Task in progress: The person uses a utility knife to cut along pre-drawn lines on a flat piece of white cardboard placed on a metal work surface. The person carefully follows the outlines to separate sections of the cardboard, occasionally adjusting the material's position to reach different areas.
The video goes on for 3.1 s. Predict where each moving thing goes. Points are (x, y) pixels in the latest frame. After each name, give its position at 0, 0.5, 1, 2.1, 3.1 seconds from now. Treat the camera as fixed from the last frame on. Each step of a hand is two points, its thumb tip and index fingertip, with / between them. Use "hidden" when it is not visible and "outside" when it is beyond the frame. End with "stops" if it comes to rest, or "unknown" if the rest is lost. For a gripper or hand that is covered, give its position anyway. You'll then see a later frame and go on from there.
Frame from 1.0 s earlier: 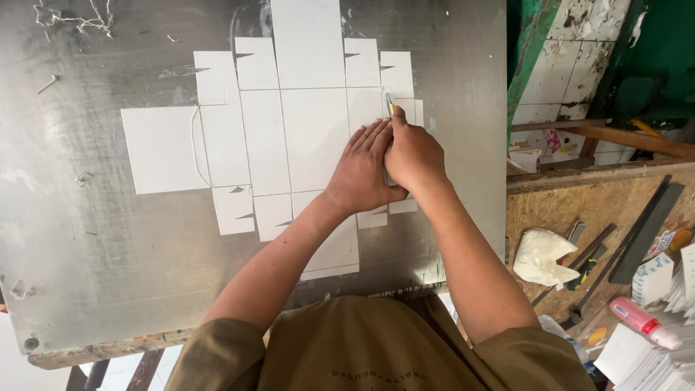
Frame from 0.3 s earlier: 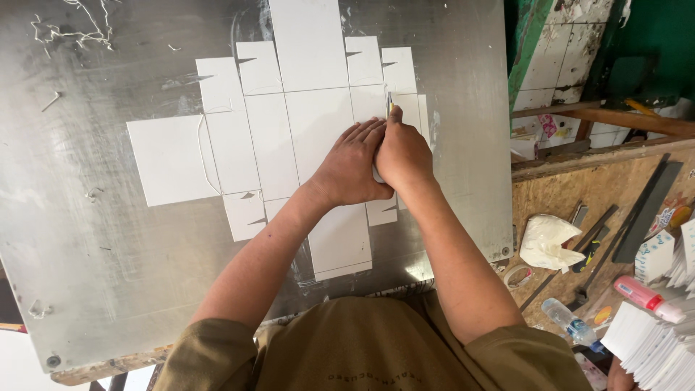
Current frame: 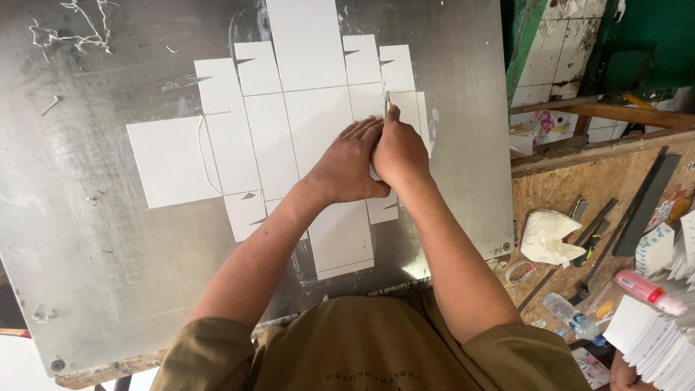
yellow utility knife: (388, 104) (387, 106) (409, 112) (417, 97) (404, 103)
left hand: (392, 190)/(387, 127) (386, 192)/(385, 130) (410, 198)/(407, 132) (433, 172)/(413, 137) (386, 165)/(364, 140)
right hand: (381, 138)/(396, 109) (380, 144)/(396, 113) (404, 145)/(417, 113) (441, 123)/(419, 88) (433, 130)/(408, 99)

